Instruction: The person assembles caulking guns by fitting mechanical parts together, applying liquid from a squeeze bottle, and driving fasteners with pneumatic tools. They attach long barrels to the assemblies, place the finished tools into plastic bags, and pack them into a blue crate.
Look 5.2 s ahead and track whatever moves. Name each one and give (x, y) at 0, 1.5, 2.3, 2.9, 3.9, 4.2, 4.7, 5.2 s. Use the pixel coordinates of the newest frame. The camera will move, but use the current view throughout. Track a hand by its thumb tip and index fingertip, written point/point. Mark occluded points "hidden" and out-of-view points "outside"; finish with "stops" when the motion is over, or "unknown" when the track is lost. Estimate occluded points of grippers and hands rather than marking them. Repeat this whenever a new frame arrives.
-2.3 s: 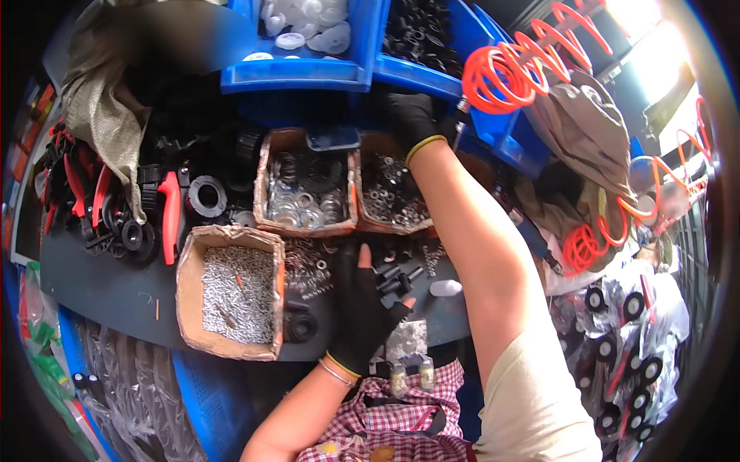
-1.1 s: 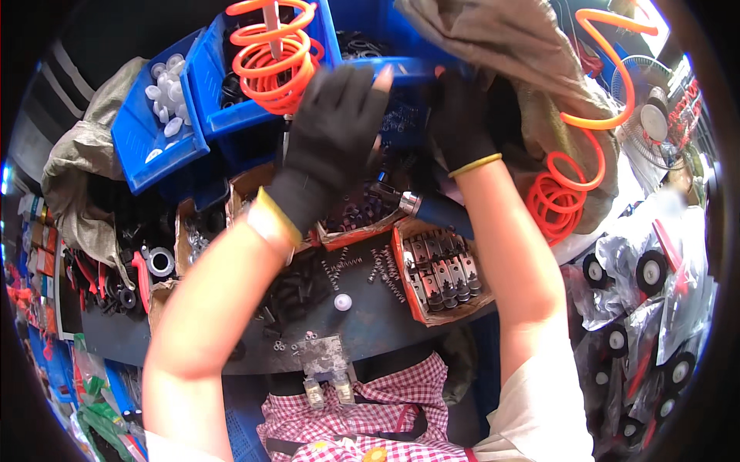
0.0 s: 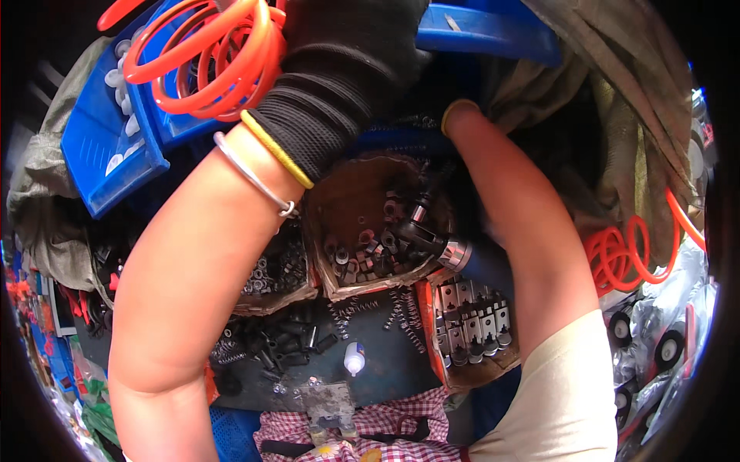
white squeeze bottle: (354, 359) (354, 359) (354, 359) (317, 385) (325, 374) (332, 374) (333, 371) (331, 383)
blue plastic parts bin: (480, 25) (469, 16) (440, 56) (407, 46) stops
handful of metal springs: hidden hidden (338, 323) (364, 327) (364, 327) (364, 327) (324, 337) (358, 326)
handful of black plastic rings: (386, 17) (386, 17) (386, 17) (386, 17) (386, 17) (386, 17) (386, 17) (354, 13)
left hand: (423, 34)/(407, 14) (399, 21)/outside (395, 118)/(414, 68) (279, 405)/(269, 399) (347, 382)/(333, 365) (348, 378)/(333, 361) (342, 383)/(328, 360) (419, 98)/(410, 52)
right hand: (389, 88)/(399, 57) (385, 108)/(389, 58) (356, 357)/(334, 342) (348, 394)/(332, 379) (400, 393)/(407, 377) (383, 382)/(376, 370) (359, 348)/(350, 316) outside

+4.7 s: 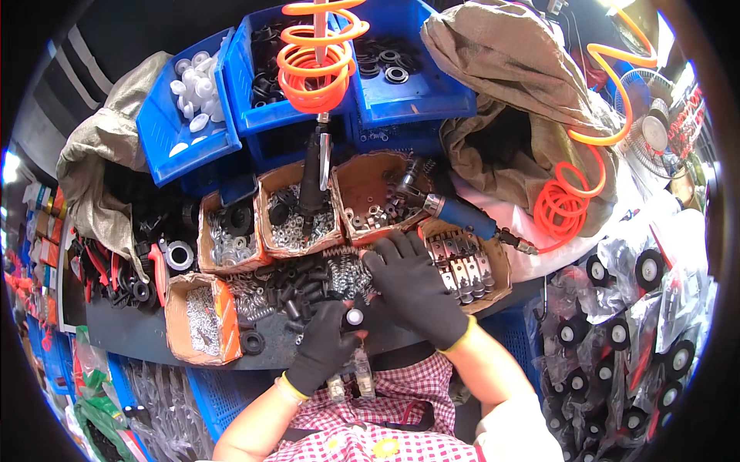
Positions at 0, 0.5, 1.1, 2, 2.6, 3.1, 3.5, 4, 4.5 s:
handful of metal springs: (350, 274) (374, 270) stops
handful of black plastic rings: (387, 62) (369, 63) (402, 75) (411, 48) (278, 355) (258, 326) (278, 309) (279, 309) (265, 312)
left hand: (361, 333)/(350, 308) (410, 112)/(404, 86) (426, 104)/(379, 70) (422, 35)/(429, 31) (293, 340)/(269, 320) (295, 335)/(248, 332) (299, 323)/(257, 302) (322, 348)/(279, 318) (311, 344)/(255, 329)
right hand: (377, 281)/(371, 248) (372, 38)/(383, 30) (379, 50)/(382, 45) (414, 36)/(403, 33) (260, 334)/(267, 318) (283, 340)/(272, 312) (281, 274)/(274, 244) (354, 84)/(354, 59) (405, 75)/(414, 71)

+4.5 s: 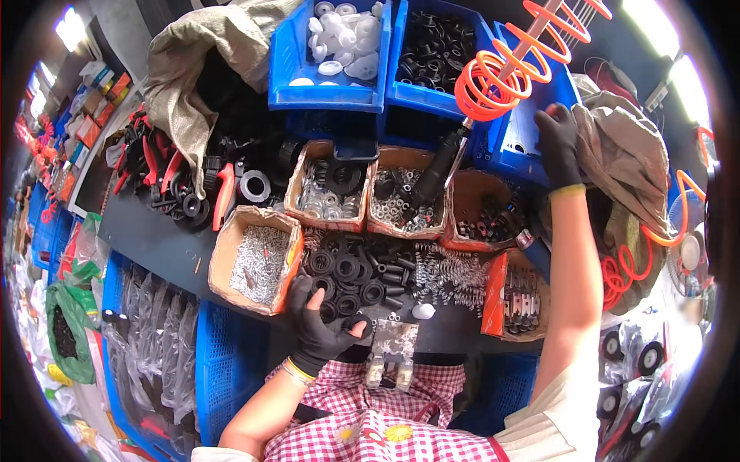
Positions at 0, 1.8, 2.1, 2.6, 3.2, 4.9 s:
white squeeze bottle: (423, 311) (423, 311) (423, 311) (403, 307) (404, 308) (385, 308)
red and black caulking gun handle: (225, 191) (225, 191) (225, 191) (225, 191) (225, 191) (162, 261)
left hand: (363, 321)/(320, 290) (370, 345)/(358, 322) (432, 334)/(429, 291) (409, 315)/(403, 295) (409, 324)/(401, 291) (163, 271)/(159, 246)
right hand: (536, 117)/(544, 118) (434, 87)/(430, 71) (436, 4)/(439, 14) (422, 315)/(433, 299) (441, 145)/(428, 120) (457, 249)/(468, 234)

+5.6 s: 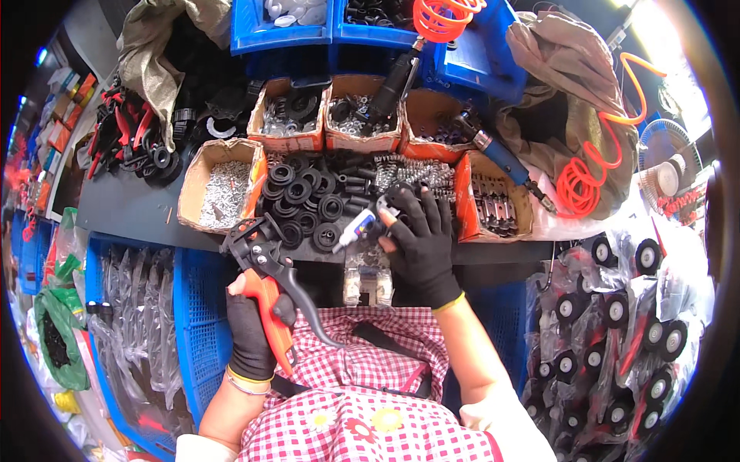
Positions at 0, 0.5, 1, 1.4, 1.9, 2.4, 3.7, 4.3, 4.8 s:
red and black caulking gun handle: (266, 281) (265, 296) (246, 305) (291, 304) (299, 299) (308, 292) (309, 266) (439, 279) (463, 287)
left hand: (233, 275)/(276, 264) (222, 284)/(247, 256) (221, 298)/(239, 276) (272, 292)/(306, 287) (278, 281)/(295, 274) (287, 277)/(305, 271) (298, 258)/(298, 234) (433, 299)/(409, 244) (459, 257)/(461, 249)
right hand: (386, 240)/(388, 212) (410, 202)/(408, 187) (398, 165)/(390, 151) (443, 233)/(451, 239) (346, 164)/(351, 156) (317, 238)/(317, 219) (310, 247)/(317, 237) (503, 221)/(497, 208) (488, 291)/(498, 274)

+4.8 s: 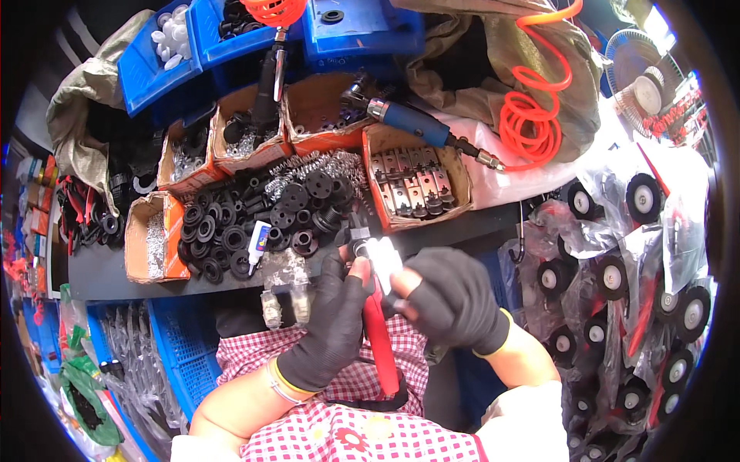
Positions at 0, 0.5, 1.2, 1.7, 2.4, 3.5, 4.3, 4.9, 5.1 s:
red and black caulking gun handle: (370, 295) (388, 315) (389, 312) (318, 266) (163, 180) (182, 156) (157, 177) (145, 331) (283, 370)
metal release plate: (385, 263) (393, 311) (410, 329) (331, 268) (168, 211) (174, 203) (156, 268) hidden hidden
long steel rod: (521, 231) (521, 231) (493, 350) (398, 336) (231, 314) (188, 320) (210, 432) (250, 365) (295, 328)
left hand: (356, 261)/(366, 248) (389, 326)/(387, 281) (405, 343)/(412, 304) (324, 284)/(321, 253) (178, 216)/(158, 170) (182, 207)/(143, 147) (176, 265)/(97, 172) (186, 390)/(128, 372) (309, 412)/(297, 381)
right hand: (399, 296)/(396, 279) (413, 344)/(415, 309) (483, 390)/(465, 373) (447, 403)/(443, 386) (318, 144)/(314, 142) (206, 118)/(207, 95) (122, 167)/(110, 168) (298, 341)/(300, 331) (329, 339)/(333, 332)

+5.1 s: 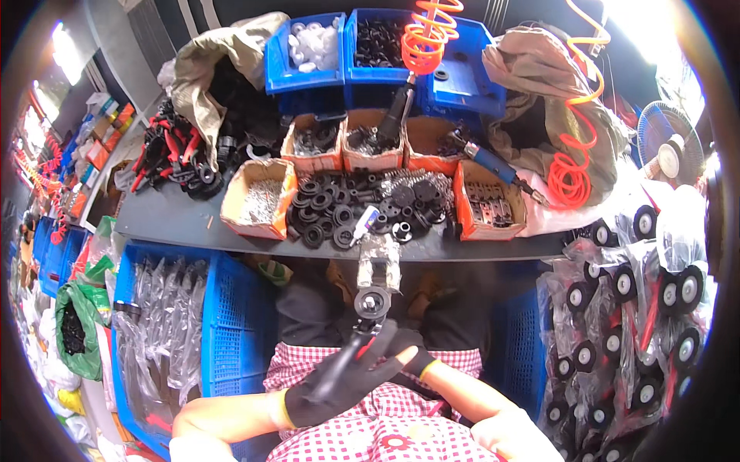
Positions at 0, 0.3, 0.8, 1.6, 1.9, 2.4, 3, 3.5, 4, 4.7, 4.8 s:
white squeeze bottle: (365, 223) (365, 223) (365, 223) (365, 223) (365, 223) (365, 223) (365, 223) (365, 223) (394, 193) (403, 213) (399, 208)
red and black caulking gun handle: (364, 323) (383, 308) (379, 307) (375, 316) stops
long steel rod: (370, 304) (384, 287) (376, 277) stops
black threaded collar: hidden hidden hidden (195, 211) (202, 220) (205, 228) (306, 278) (363, 277) (373, 274) (375, 262) (375, 262)
small metal spring: hidden hidden hidden (396, 214) (377, 281) (377, 279) (377, 280) hidden hidden hidden hidden
left hand: (382, 362)/(386, 324) (377, 336)/(378, 329) (348, 337)/(356, 330) (211, 209)/(199, 216) (195, 216)/(199, 207) (198, 235)/(195, 219) (321, 304)/(301, 266) (379, 306)/(358, 255) (388, 305)/(373, 258) (382, 231)/(369, 220) (384, 230)/(374, 213)
right hand: (377, 338)/(382, 334) (390, 331)/(392, 327) (392, 189)/(392, 183) (393, 198)/(408, 200) (374, 292)/(388, 283) (374, 291)/(376, 275) (340, 249)/(343, 237) (389, 249)/(391, 241) (396, 212)/(395, 190) (414, 215)/(404, 207) (410, 211)/(400, 203)

